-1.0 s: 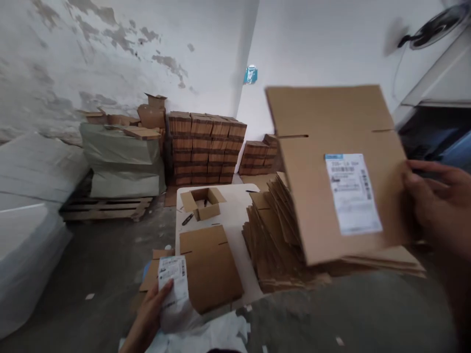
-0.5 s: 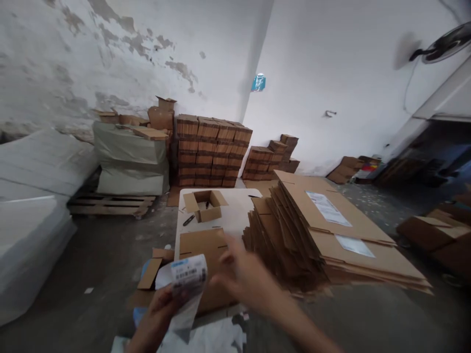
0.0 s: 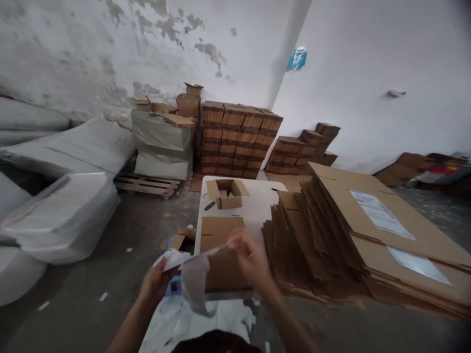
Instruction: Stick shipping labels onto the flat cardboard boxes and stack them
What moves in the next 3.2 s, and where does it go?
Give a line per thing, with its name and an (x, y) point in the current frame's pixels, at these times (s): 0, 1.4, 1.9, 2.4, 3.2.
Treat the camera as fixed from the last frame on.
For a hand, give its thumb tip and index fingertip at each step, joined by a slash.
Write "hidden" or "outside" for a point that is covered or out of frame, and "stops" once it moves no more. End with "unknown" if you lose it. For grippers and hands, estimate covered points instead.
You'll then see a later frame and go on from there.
strip of shipping labels: (177, 267) hidden hidden (192, 259) (154, 270)
flat cardboard box: (223, 250) (223, 250) (236, 244) (382, 204) (382, 204)
white shipping label: (206, 255) (226, 261) (234, 252) (390, 208) (390, 208)
white shipping label: hidden hidden hidden (192, 248) (189, 266)
right hand: (229, 243)/(228, 245) (228, 265)/(232, 245) (268, 251)/(268, 241) (469, 194)/(466, 195) (224, 248)/(223, 252)

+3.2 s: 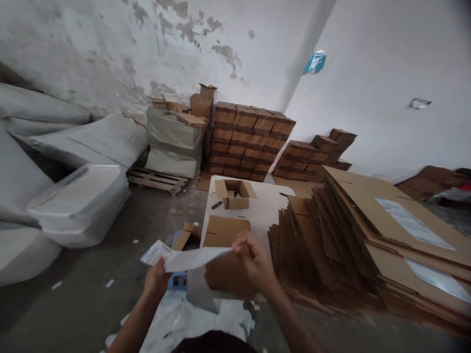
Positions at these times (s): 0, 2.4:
strip of shipping labels: (163, 259) (176, 261)
white shipping label: (197, 258) (398, 205)
left hand: (168, 258)/(170, 251) (176, 255)/(181, 250)
right hand: (235, 243)/(233, 247) (236, 234)/(237, 234)

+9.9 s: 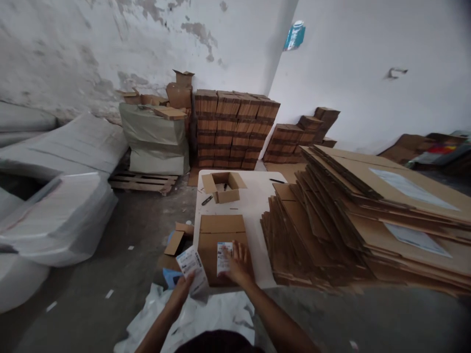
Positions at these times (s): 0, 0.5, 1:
flat cardboard box: (223, 248) (230, 234) (405, 184)
white shipping label: (224, 258) (232, 249) (416, 189)
right hand: (224, 275)/(225, 249) (276, 245)/(274, 234) outside

